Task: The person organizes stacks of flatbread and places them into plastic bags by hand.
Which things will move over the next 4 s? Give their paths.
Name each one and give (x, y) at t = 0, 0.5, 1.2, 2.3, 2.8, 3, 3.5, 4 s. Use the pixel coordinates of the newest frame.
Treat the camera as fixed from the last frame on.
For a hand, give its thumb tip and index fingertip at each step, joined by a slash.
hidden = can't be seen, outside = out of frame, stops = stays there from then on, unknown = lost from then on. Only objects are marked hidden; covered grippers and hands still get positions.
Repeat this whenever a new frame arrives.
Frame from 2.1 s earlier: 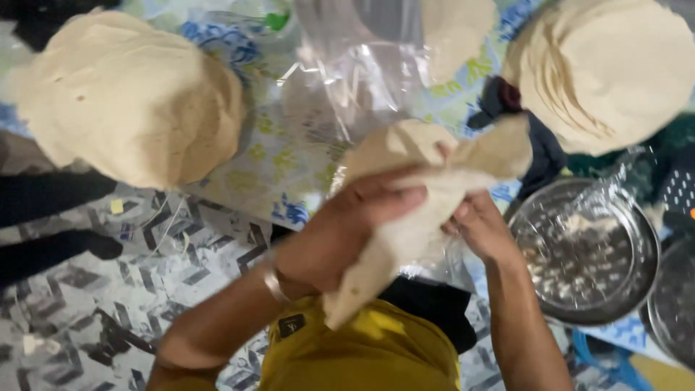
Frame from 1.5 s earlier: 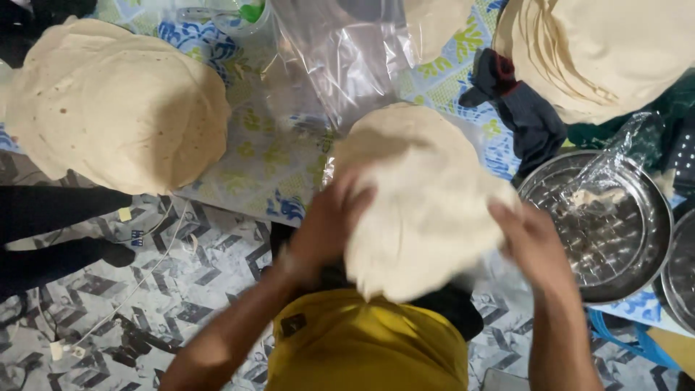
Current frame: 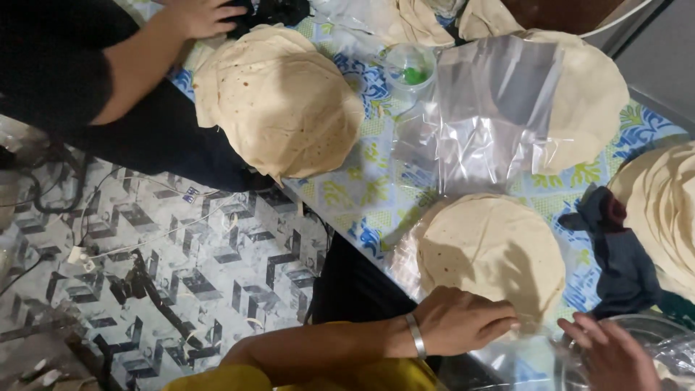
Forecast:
clear plastic sheet: (521, 358) (485, 320) (509, 262) (499, 272) (483, 270) (483, 272) (490, 275) (482, 275)
left hand: (513, 330)/(510, 321) (463, 276)/(463, 271) (488, 195)/(484, 189) (453, 222)/(459, 234) (441, 250)/(428, 231) (431, 258)/(415, 215) (422, 283)/(479, 257) (413, 303)/(485, 253)
right hand: (614, 329)/(589, 318) (571, 312)/(560, 307) (579, 296)/(581, 291) (553, 324)/(542, 311) (535, 334)/(537, 332) (520, 334)/(535, 329) (498, 356)/(527, 322) (476, 295)/(519, 260)

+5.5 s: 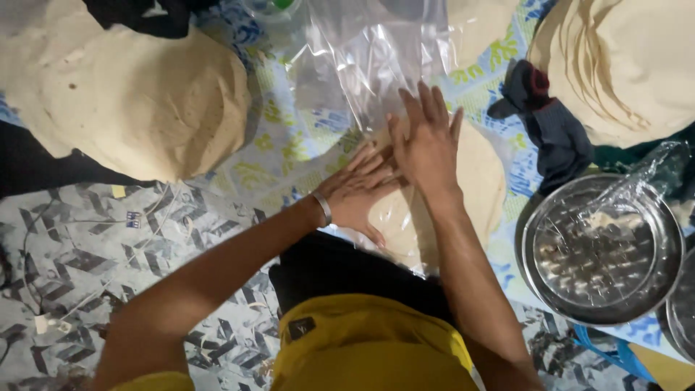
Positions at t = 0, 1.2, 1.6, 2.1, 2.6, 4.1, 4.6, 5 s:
left hand: (379, 248)/(407, 174) (335, 236)/(339, 189) (137, 101)/(107, 90) (104, 108)/(93, 106) (121, 90)/(111, 85) (423, 173)/(428, 137) (424, 176)/(434, 140) (419, 173)/(427, 130)
right hand: (392, 122)/(405, 94) (366, 203)/(363, 172) (338, 240)/(338, 189) (341, 238)/(337, 188) (337, 235)/(338, 183) (350, 230)/(365, 186) stops

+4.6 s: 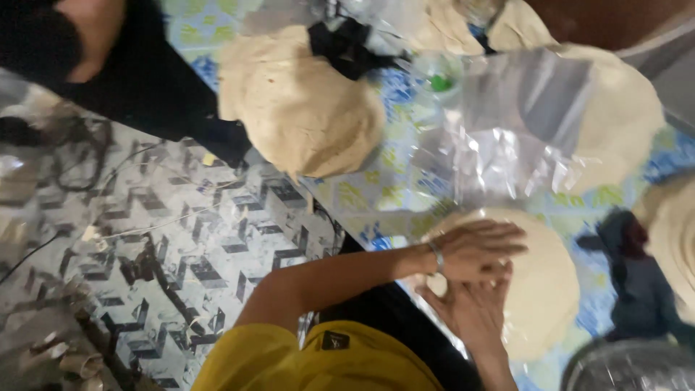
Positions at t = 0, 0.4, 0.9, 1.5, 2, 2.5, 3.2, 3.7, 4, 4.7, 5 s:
left hand: (502, 273)/(523, 247) (503, 269)/(525, 236) (482, 283)/(512, 242) (475, 279)/(503, 233) (303, 110)/(291, 92) (286, 96)/(276, 89) (279, 96)/(274, 93) (279, 99)/(276, 93) (290, 96)/(284, 91) (310, 106)/(313, 98) (399, 164)/(405, 151)
right hand: (419, 290)/(448, 252) (421, 289)/(449, 252) (512, 288)/(527, 263) (498, 310)/(539, 267) (510, 314)/(536, 280) (516, 322)/(535, 294) (542, 313)/(553, 290) (537, 320)/(546, 298) (522, 326)/(526, 301) (392, 197)/(403, 176) (421, 277)/(455, 240)

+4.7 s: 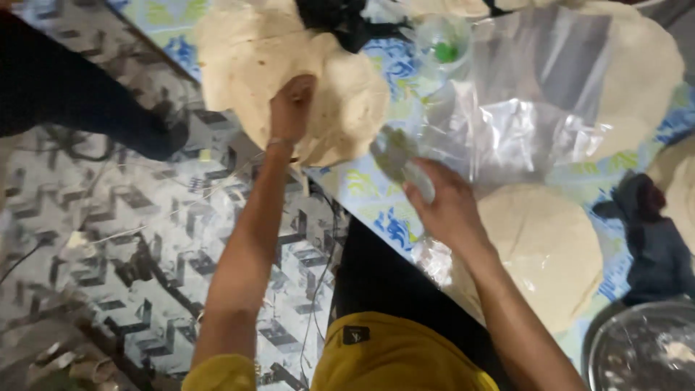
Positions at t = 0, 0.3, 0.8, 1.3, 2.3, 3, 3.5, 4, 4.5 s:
flatbread with brown scorch mark: (309, 96) (321, 91) (325, 95) (325, 95) (325, 95) (315, 91) (350, 100) (380, 113) (414, 143)
left hand: (313, 87)/(315, 78) (414, 148)/(420, 134) (522, 276)/(550, 238) (509, 279)/(545, 234) (306, 91)/(291, 74) (322, 68)/(311, 61) (372, 128)/(371, 123) (406, 147)/(399, 131) (353, 94)/(347, 83)
right hand: (410, 185)/(419, 162) (440, 265)/(474, 226) (547, 300)/(571, 274) (529, 300)/(576, 269) (580, 318)/(601, 288) (576, 313)/(587, 288) (385, 114)/(374, 122) (411, 130)/(401, 152) (501, 178)/(492, 169)

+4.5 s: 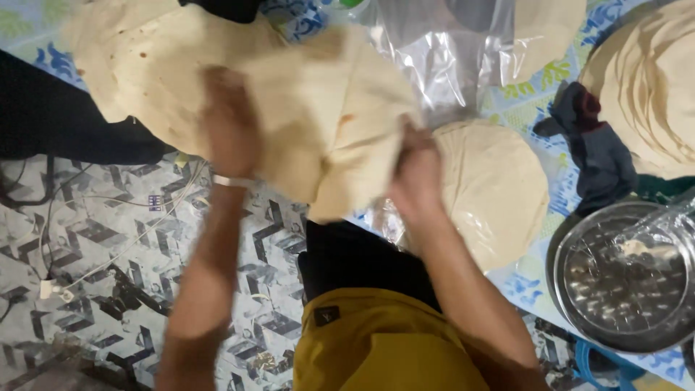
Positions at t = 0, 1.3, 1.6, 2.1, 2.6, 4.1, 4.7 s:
flatbread with brown scorch mark: (320, 122) (476, 200) stops
clear plastic sheet: (447, 49) hidden hidden (449, 34) (459, 43) (466, 282) (502, 221)
left hand: (238, 84)/(227, 73) (428, 188)/(420, 145) (478, 210)/(486, 167) (426, 77)/(416, 54) (418, 84)/(416, 78) (418, 216)/(436, 210) (493, 173)/(511, 142)
right hand: (418, 133)/(407, 126) (540, 212)/(550, 207) (483, 218)/(511, 181) (546, 231)/(577, 197) (529, 216)/(540, 186) (675, 332)/(694, 274) (548, 219)/(539, 216)

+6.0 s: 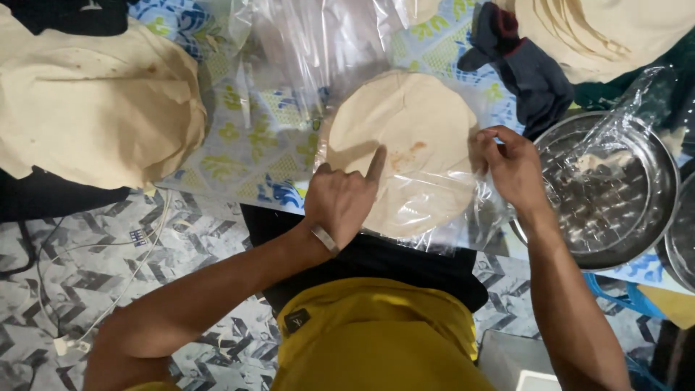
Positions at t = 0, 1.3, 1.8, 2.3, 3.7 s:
left hand: (367, 198)/(376, 151) (369, 242)/(380, 182) (351, 261)/(364, 201) (233, 162)/(228, 152) (368, 215)/(366, 165)
right hand: (484, 137)/(475, 142) (427, 243)/(431, 154) (419, 246)/(422, 158) (417, 219)/(415, 150) (404, 191)/(401, 157)

